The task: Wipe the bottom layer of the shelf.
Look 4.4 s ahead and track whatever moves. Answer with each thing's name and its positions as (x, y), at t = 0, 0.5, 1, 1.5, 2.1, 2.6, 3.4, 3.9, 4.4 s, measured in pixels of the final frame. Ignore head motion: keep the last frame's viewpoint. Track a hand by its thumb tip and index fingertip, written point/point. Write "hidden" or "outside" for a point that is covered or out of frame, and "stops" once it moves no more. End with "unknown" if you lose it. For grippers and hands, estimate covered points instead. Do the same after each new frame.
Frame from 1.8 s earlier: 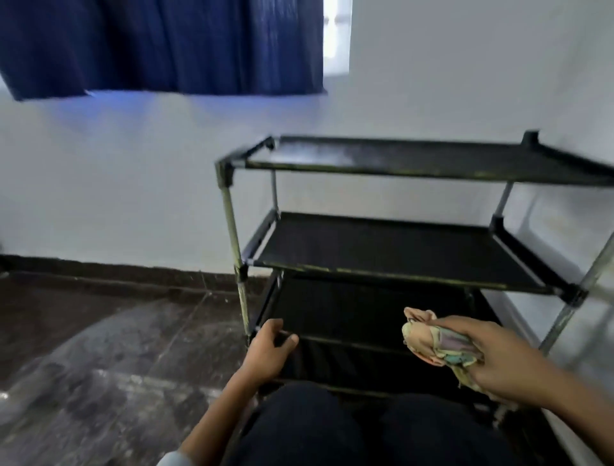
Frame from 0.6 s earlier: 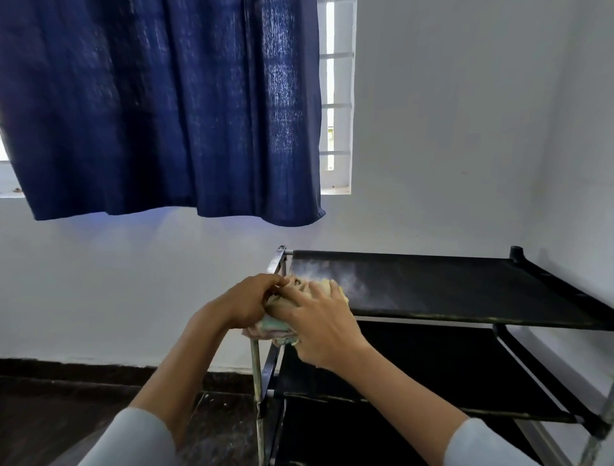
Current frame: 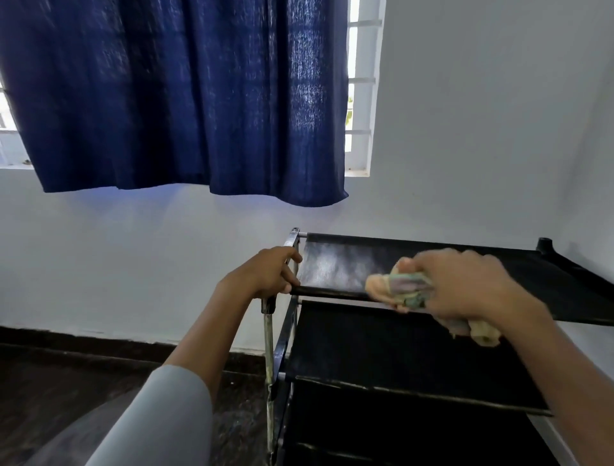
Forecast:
crumpled multicolored cloth: (408, 291) (338, 288) (322, 288) (329, 282) (330, 292) (359, 288) (305, 298) (314, 295) (329, 296)
left hand: (285, 289)/(299, 263) (282, 289)/(294, 256) (286, 287)/(294, 249) (285, 289)/(299, 280) (289, 286)/(289, 293) (285, 285)/(302, 282) (280, 287)/(300, 292) (287, 288)/(302, 292) (285, 287)/(302, 287)
right hand: (425, 297)/(392, 270) (341, 357)/(325, 322) (320, 353)/(307, 320) (324, 328)/(316, 297) (328, 299)/(319, 269) (356, 294)/(376, 266) (280, 340)/(303, 283) (293, 337)/(310, 282) (317, 323)/(336, 271)

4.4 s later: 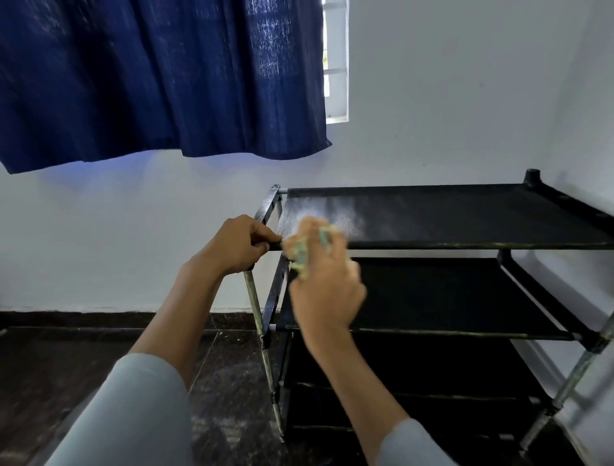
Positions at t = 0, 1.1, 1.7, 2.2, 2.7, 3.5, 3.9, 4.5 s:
crumpled multicolored cloth: (307, 248) (412, 247) (470, 247) (463, 242) (488, 242) (434, 250) (474, 243) (474, 256)
left hand: (263, 244)/(281, 242) (264, 243)/(279, 238) (397, 243)/(394, 235) (384, 249)/(392, 236) (384, 247)/(391, 232) (384, 245)/(391, 232) (417, 247)/(393, 218) (424, 253)/(410, 233)
right hand: (297, 275)/(312, 222) (406, 266)/(421, 220) (451, 239)/(493, 224) (444, 260)/(473, 222) (470, 262)/(502, 217) (431, 281)/(445, 231) (455, 264)/(483, 221) (453, 281)/(484, 234)

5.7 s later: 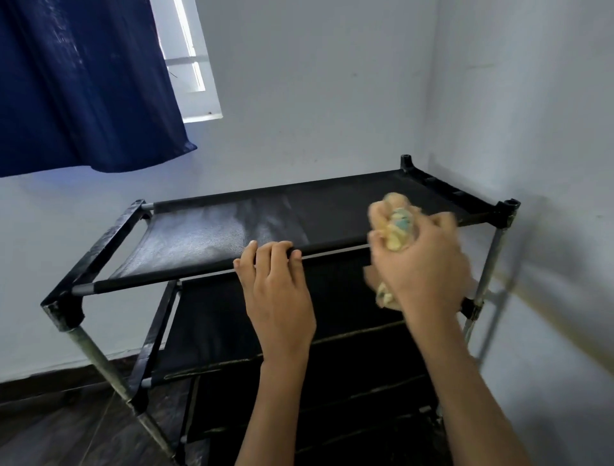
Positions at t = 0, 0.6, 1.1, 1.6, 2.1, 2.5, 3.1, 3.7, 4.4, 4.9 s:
crumpled multicolored cloth: (394, 229) (416, 226) (474, 230) (446, 254) (467, 245) (388, 264) (437, 246) (406, 241) (387, 267) (351, 257)
left hand: (294, 254)/(292, 251) (292, 253)/(289, 251) (299, 251)/(292, 253) (353, 244)/(361, 229) (351, 245)/(360, 233) (349, 247)/(362, 234) (348, 247)/(360, 232) (335, 256)/(357, 234) (310, 273)/(324, 245) (223, 289)/(226, 253)
right hand: (370, 232)/(401, 218) (400, 227)/(425, 222) (462, 222)/(485, 229) (440, 242)/(462, 239) (458, 225)/(478, 238) (370, 252)/(384, 255) (419, 230)/(442, 241) (391, 231)/(412, 227) (368, 259)/(388, 257) (341, 205)/(369, 210)

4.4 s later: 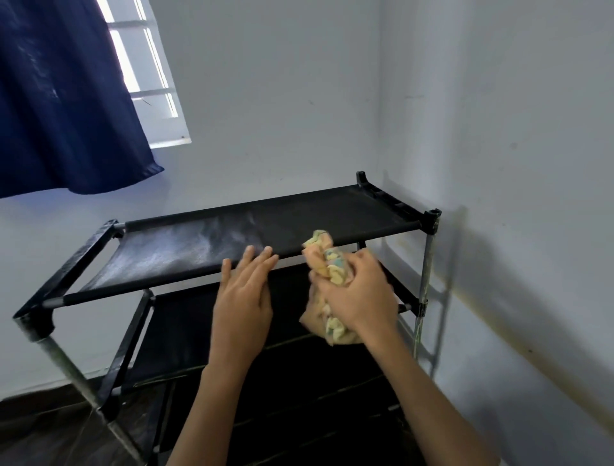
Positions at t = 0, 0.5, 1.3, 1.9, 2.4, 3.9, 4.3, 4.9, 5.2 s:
crumpled multicolored cloth: (327, 274) (299, 266) (205, 382) (178, 364) (182, 366) (162, 386) (130, 419) (195, 398) (123, 395)
left hand: (263, 281)/(275, 256) (183, 299)/(186, 267) (109, 411)/(126, 364) (109, 422)/(138, 368) (115, 415)/(139, 367) (95, 416)/(127, 375) (104, 405)/(125, 381) (115, 399)/(129, 373) (98, 399)/(114, 392)
right hand: (310, 267)/(329, 264) (287, 220)/(316, 224) (191, 367)/(213, 351) (165, 364)/(183, 353) (173, 366)/(197, 352) (158, 393)/(167, 382) (108, 413)/(113, 399) (210, 396)/(209, 365) (131, 383)/(134, 359)

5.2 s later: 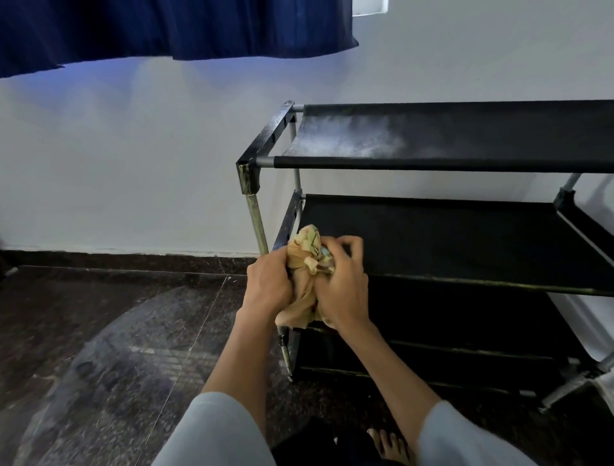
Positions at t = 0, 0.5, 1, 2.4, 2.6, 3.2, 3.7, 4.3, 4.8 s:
crumpled multicolored cloth: (305, 272) (308, 259) (402, 293) (373, 292) (485, 298) (480, 296) (500, 297) (443, 286) (529, 273)
left hand: (281, 269)/(293, 267) (288, 266)/(292, 277) (294, 270)/(301, 260) (293, 269)/(301, 269) (291, 269)/(298, 269) (394, 282)/(395, 269) (390, 284)/(392, 272) (385, 279)/(393, 273) (389, 283)/(393, 274)
right hand: (314, 263)/(315, 242) (280, 270)/(302, 243) (413, 274)/(426, 269) (370, 278)/(384, 270) (479, 282)/(505, 285) (476, 274)/(500, 279) (503, 276)/(523, 286) (455, 272)/(456, 263) (514, 266)/(558, 252)

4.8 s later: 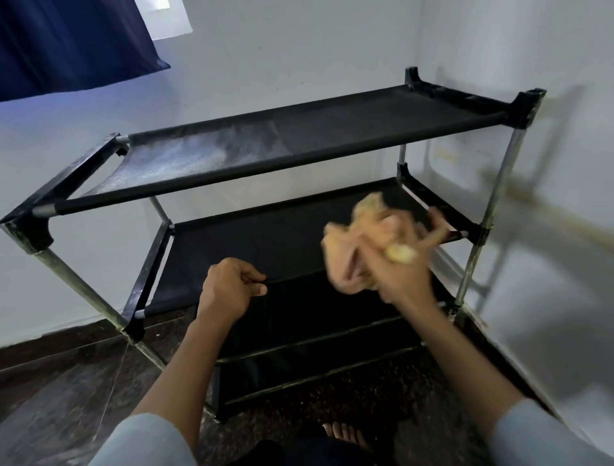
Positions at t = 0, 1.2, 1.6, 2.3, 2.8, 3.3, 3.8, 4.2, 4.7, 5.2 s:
crumpled multicolored cloth: (365, 245) (394, 242) (335, 261) (392, 248) (374, 255) (369, 261) (353, 265) (431, 246) (454, 257) (450, 252)
left hand: (263, 291)/(264, 281) (267, 291)/(270, 279) (267, 288)/(271, 279) (281, 280)/(283, 264) (334, 266)/(335, 261) (332, 266)/(336, 260) (328, 263)/(336, 264) (334, 265)/(336, 259) stops
right hand: (351, 243)/(380, 220) (378, 249)/(398, 228) (324, 285)/(337, 247) (376, 253)/(390, 236) (360, 280)/(374, 239) (360, 297)/(370, 250) (344, 291)/(352, 254) (411, 263)/(436, 230) (438, 272)/(452, 239) (438, 254)/(453, 233)

